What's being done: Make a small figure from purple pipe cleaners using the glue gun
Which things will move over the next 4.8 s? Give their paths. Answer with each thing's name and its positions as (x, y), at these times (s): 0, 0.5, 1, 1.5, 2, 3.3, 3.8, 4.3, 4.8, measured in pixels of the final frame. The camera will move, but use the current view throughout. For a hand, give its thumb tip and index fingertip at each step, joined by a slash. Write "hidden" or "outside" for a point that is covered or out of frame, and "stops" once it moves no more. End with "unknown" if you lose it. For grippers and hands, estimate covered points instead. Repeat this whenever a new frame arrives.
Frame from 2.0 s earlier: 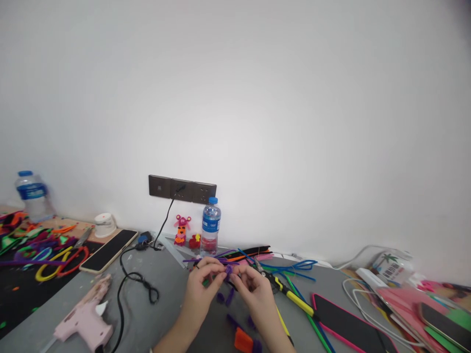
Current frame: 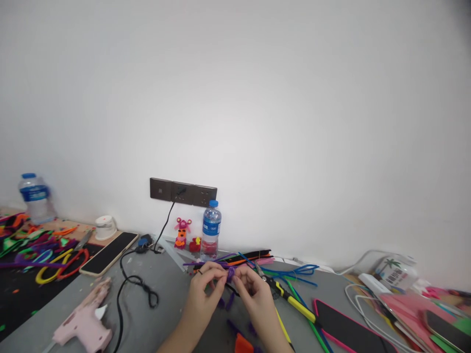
left hand: (224, 276)/(229, 282) (224, 279)/(229, 282) (225, 278)/(229, 284) (224, 278)/(229, 285) (223, 277)/(227, 286) (219, 280)/(220, 271) (218, 280)/(224, 268) (218, 281)/(225, 268) (219, 280)/(225, 262)
right hand: (232, 275)/(234, 283) (233, 275)/(234, 283) (231, 275)/(233, 284) (231, 276)/(233, 284) (231, 277)/(233, 283) (233, 279)/(238, 272) (234, 282)/(230, 277) stops

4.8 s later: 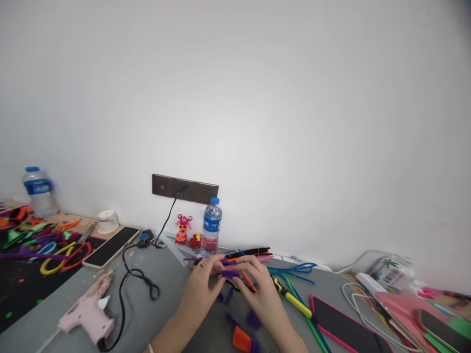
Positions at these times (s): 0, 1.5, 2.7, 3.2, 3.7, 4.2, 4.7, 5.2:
left hand: (219, 275)/(225, 257) (222, 279)/(227, 261) (220, 282)/(228, 264) (225, 278)/(227, 270) (223, 275)/(227, 273) (222, 275)/(225, 277) stops

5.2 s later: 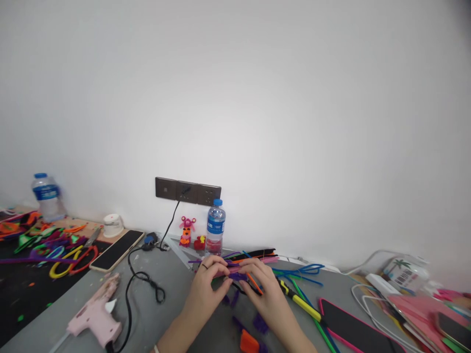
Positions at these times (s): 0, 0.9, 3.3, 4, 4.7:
pink hot glue gun: (96, 313) (96, 313) hidden (239, 269) (238, 269)
folded purple pipe cleaner piece: (235, 277) (236, 278) (214, 257) (207, 253) (207, 253)
left hand: (226, 279)/(228, 278) (226, 280)/(229, 280) (211, 260)/(211, 261) (201, 256)/(203, 255) (201, 256)/(204, 257)

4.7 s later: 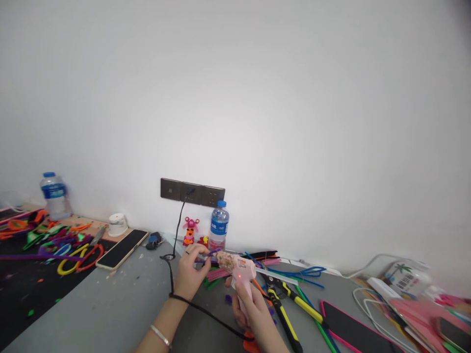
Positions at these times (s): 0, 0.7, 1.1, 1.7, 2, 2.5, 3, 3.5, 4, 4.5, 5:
pink hot glue gun: (241, 269) (244, 267) (246, 267) (249, 265) (244, 268) (244, 269) (245, 269) (252, 268) (247, 267) (251, 265) (253, 270)
right hand: (237, 280)/(228, 288) (240, 278)/(231, 289) (240, 277)/(231, 287) (244, 276)/(237, 286) (239, 279)/(231, 289) (239, 281)/(232, 291) (236, 279)/(231, 281) (243, 278)/(241, 294) (241, 278)/(234, 286) (245, 275)/(237, 286) (245, 282)/(245, 301)

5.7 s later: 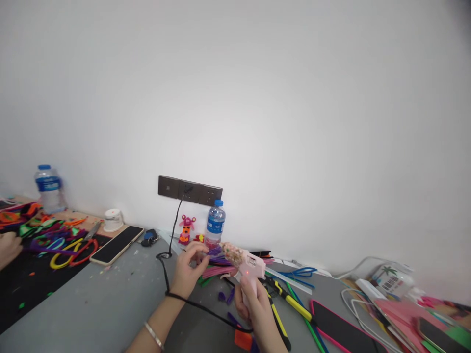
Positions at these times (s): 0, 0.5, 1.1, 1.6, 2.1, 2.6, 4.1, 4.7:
pink hot glue gun: (249, 266) (254, 265) (247, 263) (153, 247) (118, 286) (123, 290) stops
folded purple pipe cleaner piece: (213, 253) (217, 255) (212, 249) (227, 262) (220, 255) stops
small purple pipe cleaner piece: hidden hidden hidden (252, 313) (252, 313) hidden (241, 255) (237, 255)
left hand: (207, 255)/(208, 256) (209, 257)/(210, 257) (205, 253)/(204, 253) (220, 264)/(216, 265) (215, 260)/(212, 260) (215, 260)/(212, 260) (216, 262)/(213, 262) (215, 258)/(211, 259)
right hand: (242, 277)/(237, 291) (246, 276)/(244, 303) (240, 272)/(240, 291) (157, 278)/(163, 254) (129, 290)/(123, 271) (248, 304)/(238, 304) (239, 261)/(241, 266) (242, 259)/(239, 252)

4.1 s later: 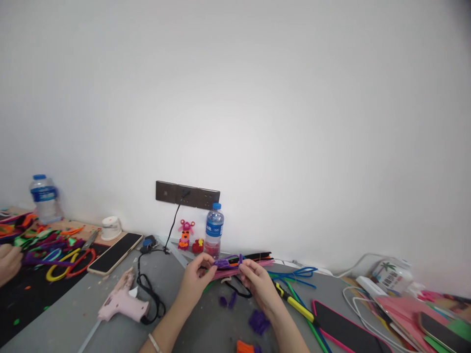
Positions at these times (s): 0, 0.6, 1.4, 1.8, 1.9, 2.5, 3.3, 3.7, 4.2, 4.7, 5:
folded purple pipe cleaner piece: (222, 263) (220, 261) (224, 266) (224, 267) (225, 268) stops
small purple pipe cleaner piece: (241, 259) (237, 258) (236, 260) (231, 265) (231, 266) (234, 268) (231, 271) (229, 274) (227, 277) stops
left hand: (216, 267)/(213, 267) (215, 263)/(211, 264) (219, 269)/(216, 269) (221, 272)/(217, 271) stops
right hand: (239, 264)/(241, 269) (242, 262)/(239, 255) (241, 264)/(240, 261) (238, 266)/(236, 265) (239, 266)/(237, 267) (241, 266)/(242, 260) (237, 269)/(238, 273) (234, 271)/(235, 277) (231, 274)/(231, 280) (230, 270)/(232, 279) (229, 270)/(231, 278)

